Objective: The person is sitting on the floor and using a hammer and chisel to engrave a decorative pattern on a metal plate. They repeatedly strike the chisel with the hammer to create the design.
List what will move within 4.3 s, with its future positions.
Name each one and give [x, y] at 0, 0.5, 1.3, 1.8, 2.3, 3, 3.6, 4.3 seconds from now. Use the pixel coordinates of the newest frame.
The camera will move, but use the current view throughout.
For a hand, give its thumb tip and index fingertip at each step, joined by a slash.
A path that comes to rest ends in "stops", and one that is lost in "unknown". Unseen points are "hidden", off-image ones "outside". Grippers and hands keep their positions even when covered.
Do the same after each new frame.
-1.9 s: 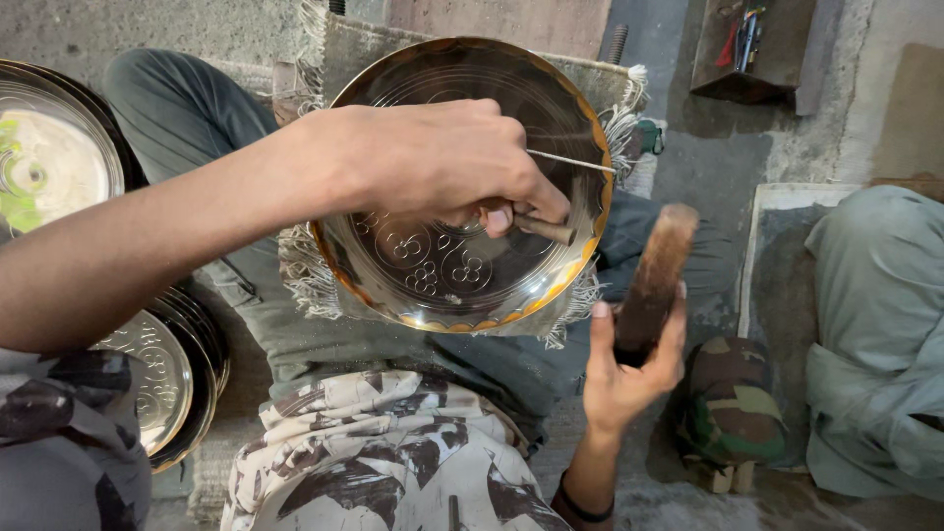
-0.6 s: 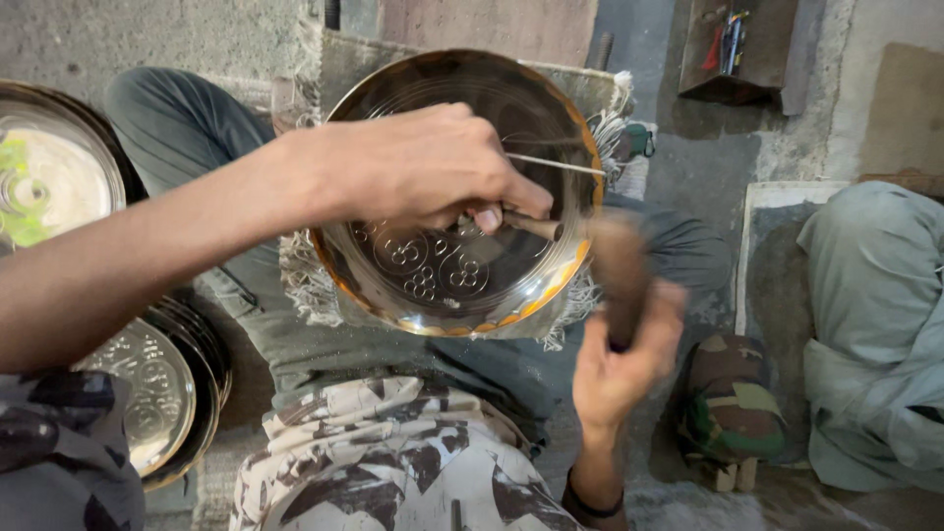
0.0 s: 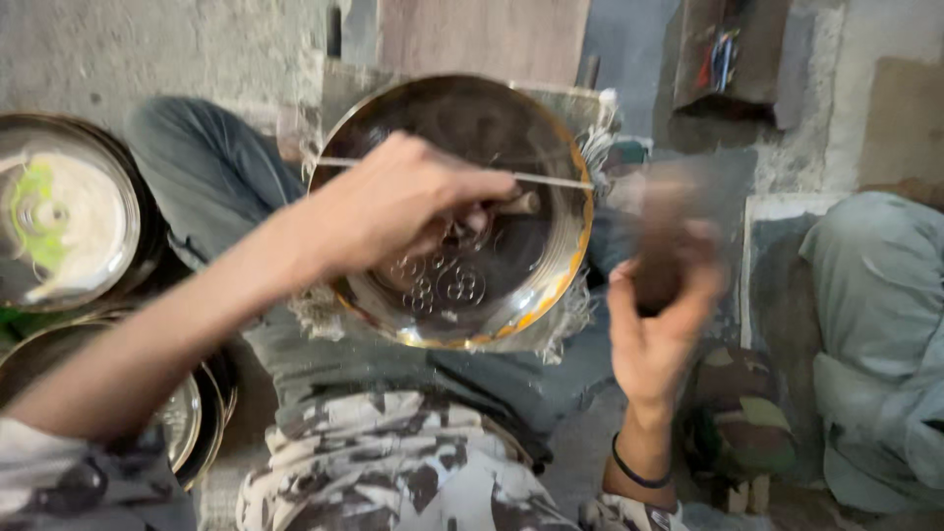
wooden mallet stick: [661, 243] [599, 175] [443, 148] [311, 92] [475, 140] [691, 258] [674, 278] [718, 277]
metal chisel: [504, 207] [485, 190] [413, 207] [400, 203] [382, 176] [500, 218] [504, 240] [455, 188]
left hand: [433, 236]/[506, 197] [432, 231]/[485, 178] [427, 208]/[429, 187] [417, 213]/[410, 194] [412, 195]/[400, 168] [441, 237]/[507, 205] [447, 247]/[516, 234] [466, 218]/[465, 186]
right hand: [612, 275]/[711, 231] [626, 224]/[668, 149] [542, 122]/[453, 79] [525, 100]/[393, 63] [581, 195]/[557, 118] [649, 272]/[720, 247] [620, 282]/[664, 255] [643, 284]/[673, 283]

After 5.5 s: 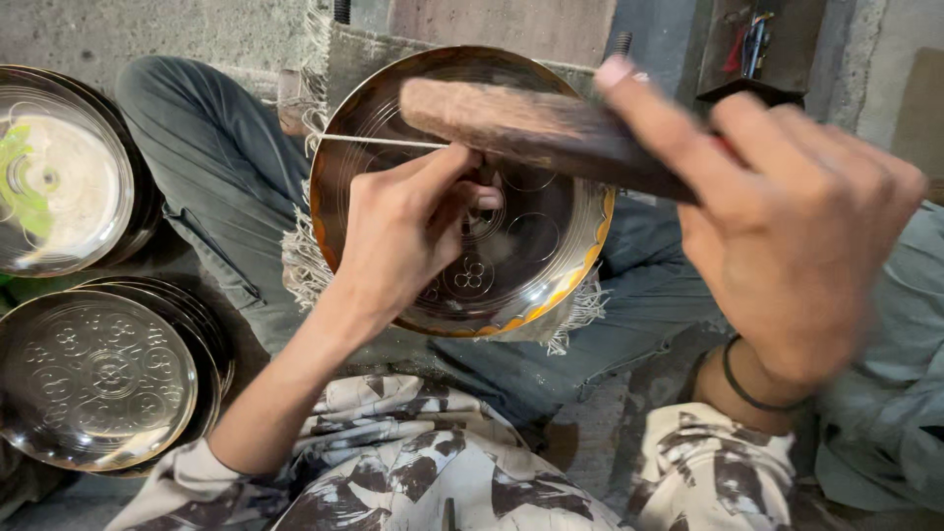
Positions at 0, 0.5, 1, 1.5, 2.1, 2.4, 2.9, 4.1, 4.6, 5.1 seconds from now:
wooden mallet stick: [549, 136] [719, 155] [614, 251] [621, 298] [661, 296] [692, 311] [725, 280] [729, 103] [686, 193] [749, 164]
metal chisel: [472, 174] [527, 176] [533, 210] [544, 247] [553, 232] [550, 241] [551, 216] [332, 136] [405, 103] [435, 148]
left hand: [458, 199]/[473, 172] [474, 221]/[523, 166] [483, 227]/[557, 198] [512, 241]/[573, 237] [521, 228]/[581, 221] [509, 227]/[571, 229] [483, 226]/[576, 196] [376, 154]/[364, 127] [428, 121]/[404, 106] [447, 167]/[434, 138]
right hand: [676, 176]/[631, 87] [668, 208]/[720, 147] [630, 275]/[663, 235] [605, 302]/[660, 288] [610, 303]/[666, 288] [636, 297]/[697, 297] [641, 290]/[688, 274] [617, 194]/[681, 167] [594, 254]/[645, 229] [646, 222]/[705, 215]

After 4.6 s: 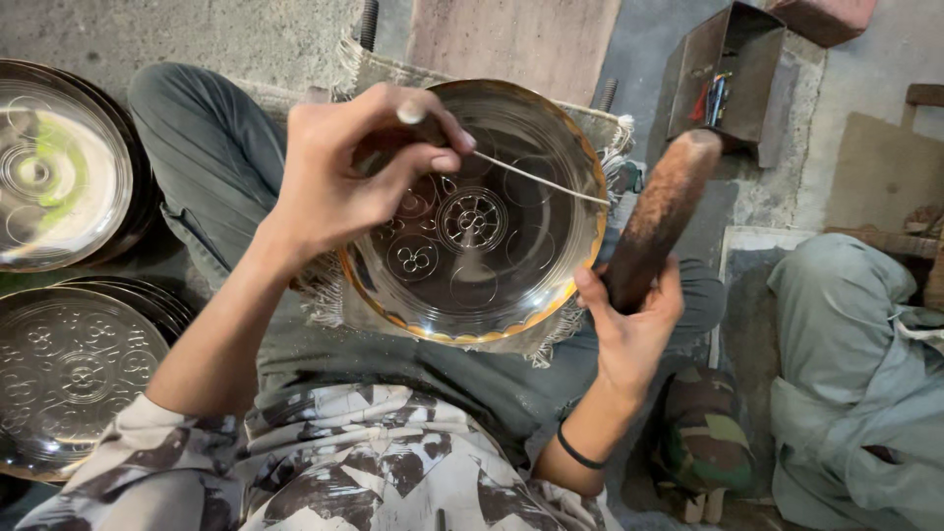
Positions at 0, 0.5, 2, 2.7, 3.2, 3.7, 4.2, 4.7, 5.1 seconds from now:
wooden mallet stick: [659, 221] [712, 198] [580, 218] [578, 188] [516, 218] [648, 283] [702, 294] [644, 266] [540, 201]
metal chisel: [423, 125] [446, 166] [517, 243] [504, 243] [487, 248] [510, 251] [518, 270] [510, 259] [502, 245]
left hand: [442, 142]/[423, 128] [455, 184]/[447, 157] [482, 262]/[522, 234] [462, 274]/[488, 246] [462, 268]/[486, 250] [452, 257]/[518, 248] [472, 268]/[536, 265] [453, 259]/[524, 251] [437, 272]/[501, 239]
right hand: [578, 272]/[623, 252] [624, 245]/[675, 241] [617, 246]/[664, 201] [603, 249]/[619, 216] [578, 298]/[571, 225] [581, 355]/[663, 311] [603, 320]/[695, 305] [596, 313]/[687, 276] [569, 274]/[624, 217]

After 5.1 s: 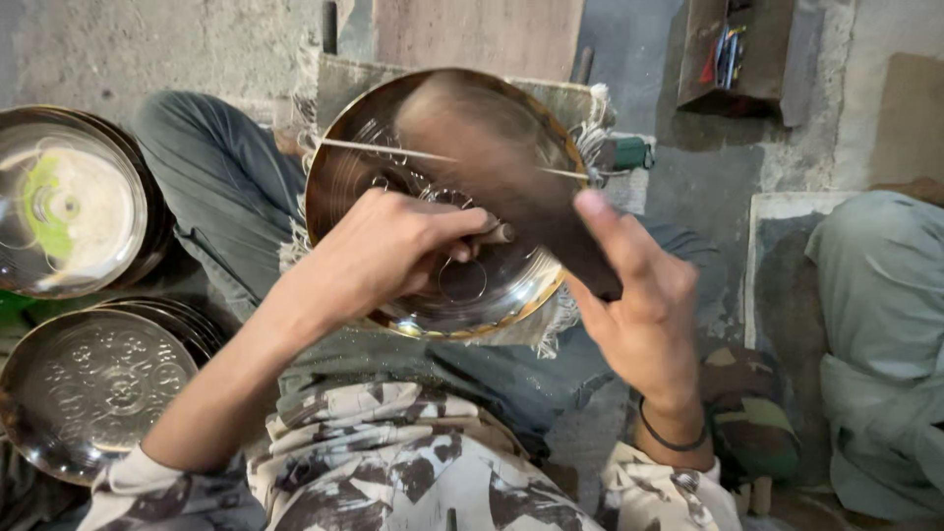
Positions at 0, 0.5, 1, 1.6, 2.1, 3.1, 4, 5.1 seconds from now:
wooden mallet stick: [509, 184] [448, 155] [392, 178] [403, 143] [428, 168] [478, 114] [595, 190] [577, 168]
metal chisel: [487, 235] [453, 222] [407, 236] [406, 220] [407, 215] [444, 217] [483, 240] [428, 220]
left hand: [423, 267]/[484, 228] [429, 258]/[455, 213] [411, 242]/[418, 206] [415, 238]/[414, 214] [417, 230]/[410, 209] [422, 247]/[444, 219] [432, 273]/[479, 230] [416, 248]/[430, 212]
right hand: [554, 259]/[591, 193] [539, 248]/[515, 172] [523, 204]/[418, 145] [487, 218]/[469, 109] [554, 179]/[449, 107] [569, 211]/[548, 140] [590, 257]/[697, 213] [548, 254]/[617, 185]

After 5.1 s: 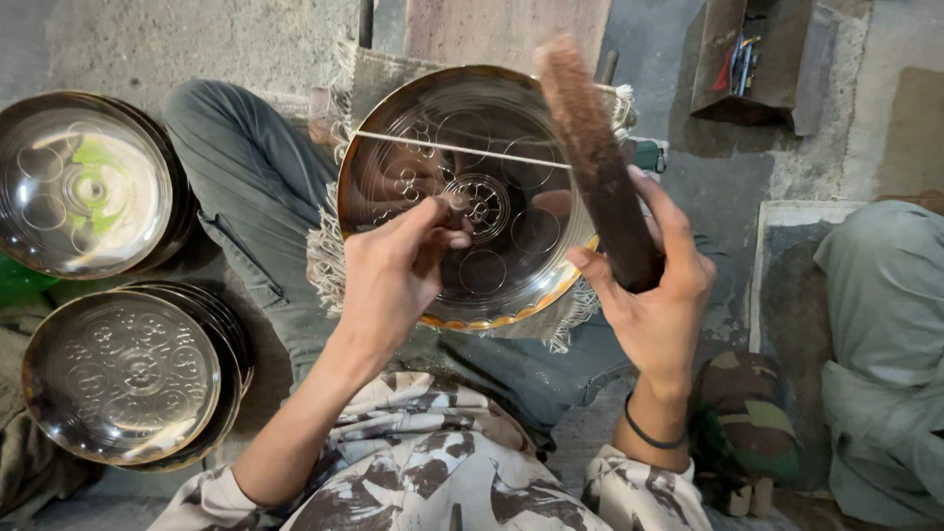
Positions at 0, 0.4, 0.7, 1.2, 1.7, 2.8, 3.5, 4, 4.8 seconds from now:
wooden mallet stick: [600, 165] [620, 117] [496, 184] [466, 127] [435, 143] [667, 233] hidden hidden hidden
metal chisel: [451, 212] [449, 212] [443, 219] [442, 212] [436, 214] [413, 216] [273, 205] [270, 214] [277, 216]
left hand: [438, 240]/[454, 204] [430, 244]/[455, 198] [436, 241]/[455, 202] [441, 239]/[450, 205] [436, 250]/[446, 218] [426, 248]/[429, 210] [321, 210]/[282, 189] [314, 222]/[276, 197] [314, 217]/[289, 203]
right hand: [568, 248]/[639, 182] [587, 198]/[670, 131] [561, 228]/[546, 158] [559, 173]/[524, 102] [562, 176]/[487, 111] [603, 296]/[673, 271] [440, 279]/[505, 169] [424, 286]/[363, 178] [613, 284]/[739, 228]

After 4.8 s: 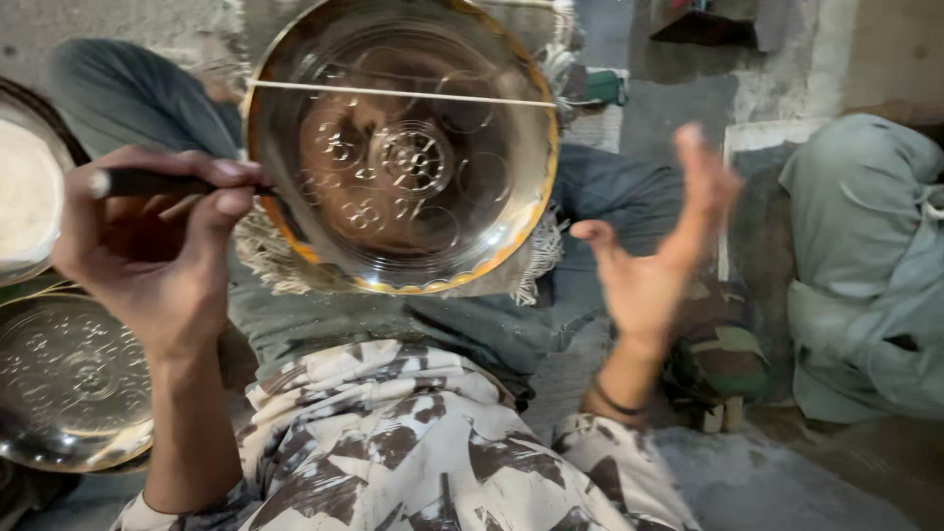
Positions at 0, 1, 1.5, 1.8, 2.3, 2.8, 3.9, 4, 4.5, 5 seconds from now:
wooden mallet stick: hidden hidden hidden hidden [584, 205] [598, 197] [451, 183] [491, 127] [409, 98] [518, 84]
metal chisel: [174, 183] [159, 194] [180, 196] [181, 209] [390, 193] [422, 191] [417, 206] [403, 197] [351, 201] [380, 196]
left hand: [221, 181]/[185, 166] [203, 208]/[171, 195] [229, 201]/[187, 193] [236, 215]/[174, 183] [392, 221]/[404, 176] [390, 229]/[427, 188] [386, 235]/[411, 203] [385, 231]/[404, 202] [362, 225]/[356, 208] [368, 232]/[383, 191]
right hand: [567, 224]/[690, 148] [573, 274]/[619, 217] [652, 293]/[600, 300] [603, 220]/[597, 223] [570, 238]/[595, 203] [568, 265]/[672, 202] [495, 228]/[517, 142] [520, 203]/[543, 130] [506, 222]/[431, 143] [477, 198]/[532, 61]

